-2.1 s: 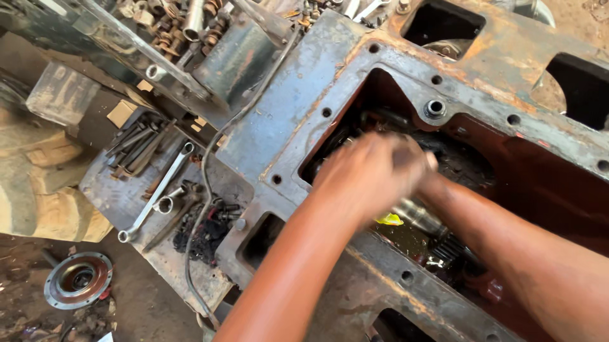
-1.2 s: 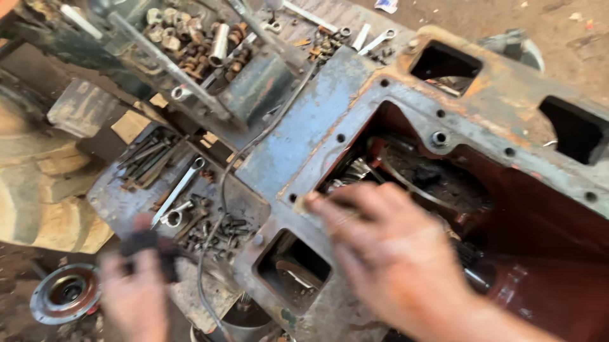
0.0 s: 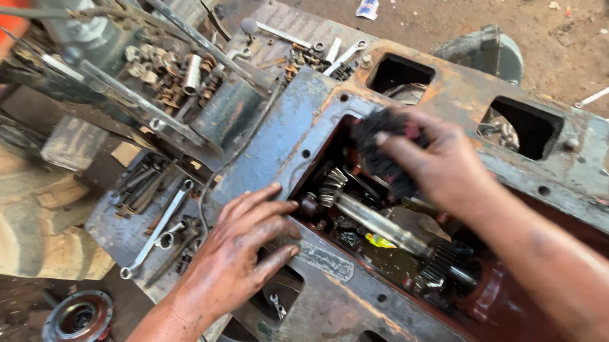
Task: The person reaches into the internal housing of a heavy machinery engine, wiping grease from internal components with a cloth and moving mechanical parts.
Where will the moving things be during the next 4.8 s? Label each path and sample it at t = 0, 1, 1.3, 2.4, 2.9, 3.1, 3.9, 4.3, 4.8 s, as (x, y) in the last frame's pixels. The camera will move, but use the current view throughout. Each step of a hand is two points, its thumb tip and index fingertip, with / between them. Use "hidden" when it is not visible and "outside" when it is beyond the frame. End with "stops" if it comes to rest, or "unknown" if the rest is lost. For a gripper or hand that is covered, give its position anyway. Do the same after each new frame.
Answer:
dark greasy cloth with red patches: (385, 147) (327, 169) (329, 174) (359, 163) (355, 181) (370, 179) (344, 158) (356, 169) (349, 136)
flat grey metal scraper blade: (319, 255) (193, 94) (220, 121) (224, 118) stops
left hand: (295, 252)/(297, 228) (181, 106)/(177, 107) (204, 118)/(202, 112) (356, 160)/(336, 152) (353, 159)/(345, 147) (366, 164)/(344, 155) (345, 152)/(331, 150) (343, 159)/(332, 157) (346, 138)/(325, 139)
right hand: (384, 140)/(377, 128) (319, 184)/(346, 156) (318, 187)/(346, 157) (355, 176)/(360, 162) (365, 165)/(352, 170) (377, 167)/(363, 165) (341, 178)/(347, 144) (350, 177)/(352, 170) (343, 168)/(346, 151)

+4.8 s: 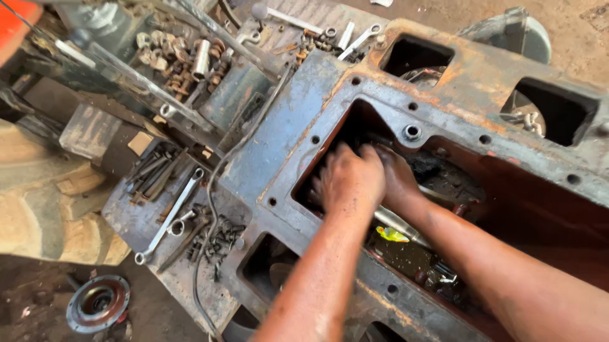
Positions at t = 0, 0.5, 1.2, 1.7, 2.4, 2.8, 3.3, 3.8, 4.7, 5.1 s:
dark greasy cloth with red patches: (364, 144) (366, 151) (360, 157) (361, 151) (377, 167) (363, 160) (384, 161) (364, 179) (368, 159) (354, 160)
left hand: (360, 147)/(338, 148) (338, 154)/(345, 175) (325, 149)/(345, 166) (325, 146)/(353, 162) (368, 169)/(353, 164) (361, 177)/(347, 175) (354, 144)/(348, 145) (359, 179)/(358, 168) (352, 167)/(349, 145) (362, 175)/(347, 145)
right hand: (358, 176)/(360, 158) (375, 162)/(374, 168) (357, 163)/(370, 156) (354, 159)/(357, 150) (367, 170)/(382, 159) (354, 170)/(352, 154) (364, 165)/(368, 152) (346, 191)/(349, 166) (350, 163)/(355, 157) (341, 172)/(348, 167)

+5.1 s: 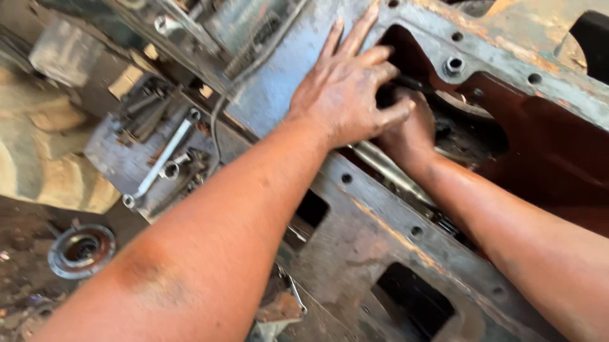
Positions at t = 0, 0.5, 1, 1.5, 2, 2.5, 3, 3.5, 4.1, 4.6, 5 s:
left hand: (410, 103)/(389, 69) (410, 96)/(396, 65) (408, 95)/(395, 64) (407, 94)/(394, 61) (409, 95)/(395, 61) (409, 98)/(397, 64) (406, 93)/(393, 59) stops
right hand: (369, 110)/(377, 105) (370, 114)/(378, 107) (361, 127)/(366, 106) (359, 135)/(371, 114) (349, 142)/(358, 112) (356, 142)/(362, 119) (359, 135)/(368, 112) (364, 135)/(368, 119) (354, 129)/(359, 116) (356, 126)/(359, 116) (361, 127)/(366, 115)

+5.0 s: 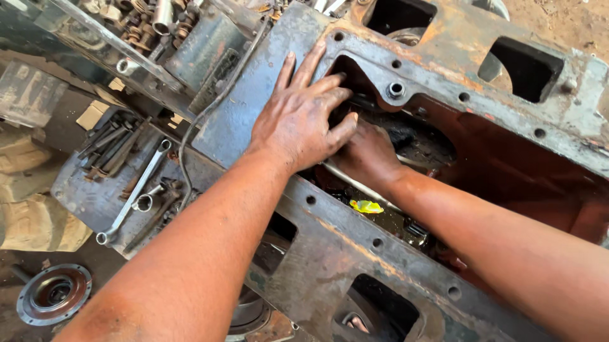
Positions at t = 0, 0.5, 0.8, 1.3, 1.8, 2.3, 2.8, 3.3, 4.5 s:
dark greasy cloth with red patches: hidden hidden hidden hidden hidden hidden hidden (351, 190) (382, 198)
left hand: (357, 121)/(347, 93) (356, 122)/(347, 95) (356, 122)/(346, 96) (360, 122)/(349, 94) (354, 114)/(350, 99) (355, 117)/(350, 100) (363, 132)/(352, 105) (369, 135)/(353, 107) (370, 119)/(355, 98)
right hand: (326, 151)/(330, 140) (325, 149)/(329, 139) (319, 161)/(322, 144) (326, 155)/(330, 141) (331, 168)/(329, 149) (342, 179)/(341, 163) (345, 173)/(347, 172) (365, 183)/(364, 168) (394, 196)/(396, 191)

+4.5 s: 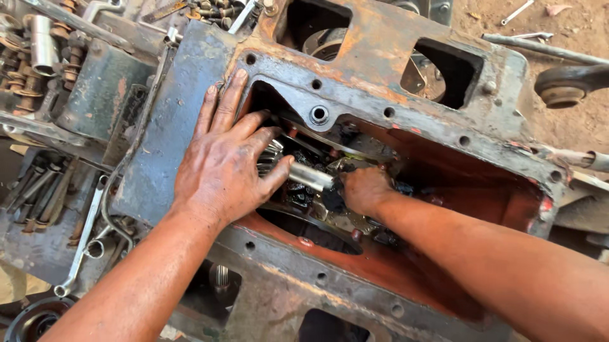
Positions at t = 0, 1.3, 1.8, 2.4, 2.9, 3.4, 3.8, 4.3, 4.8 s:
dark greasy cloth with red patches: (335, 193) (342, 173) (352, 183) (351, 183) (331, 181) (344, 183) (363, 182) (379, 183) (378, 175)
left hand: (288, 158)/(270, 129) (351, 147)/(338, 149) (352, 173)/(350, 167) (352, 167)/(356, 165) (359, 132)/(362, 119) (372, 130)/(361, 136) (383, 138)/(369, 138) (385, 144)/(377, 137) (346, 189)/(345, 175)
right hand: (346, 190)/(349, 182) (355, 168)/(358, 148) (369, 172)/(372, 170) (362, 179)/(362, 175) (337, 177)/(338, 173) (352, 175)/(354, 172) (379, 179)/(380, 175) (400, 197)/(403, 191) (407, 178)/(407, 177)

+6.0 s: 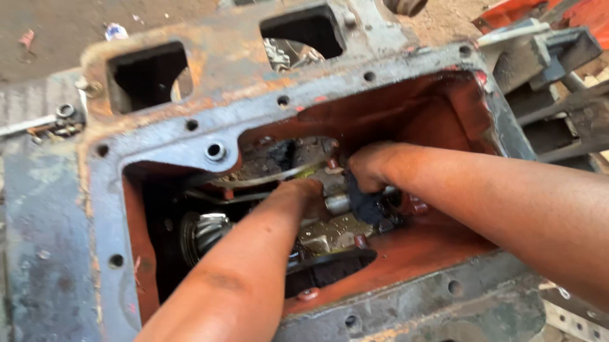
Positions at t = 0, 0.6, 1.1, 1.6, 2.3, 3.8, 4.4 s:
dark greasy cloth with red patches: (364, 201) (367, 176) (378, 177) (351, 195) (320, 204) (342, 187) (349, 196)
left hand: (328, 227)/(314, 207) (320, 238)/(308, 218) (328, 228)/(317, 214) (328, 231)/(317, 206) (273, 91)/(291, 90) (339, 186)/(324, 182) (359, 221)/(349, 206)
right hand: (366, 184)/(364, 180) (395, 163)/(388, 153) (389, 169)/(397, 160) (360, 182)/(352, 176) (336, 191)/(334, 188) (378, 154)/(379, 148) (379, 168)/(378, 166)

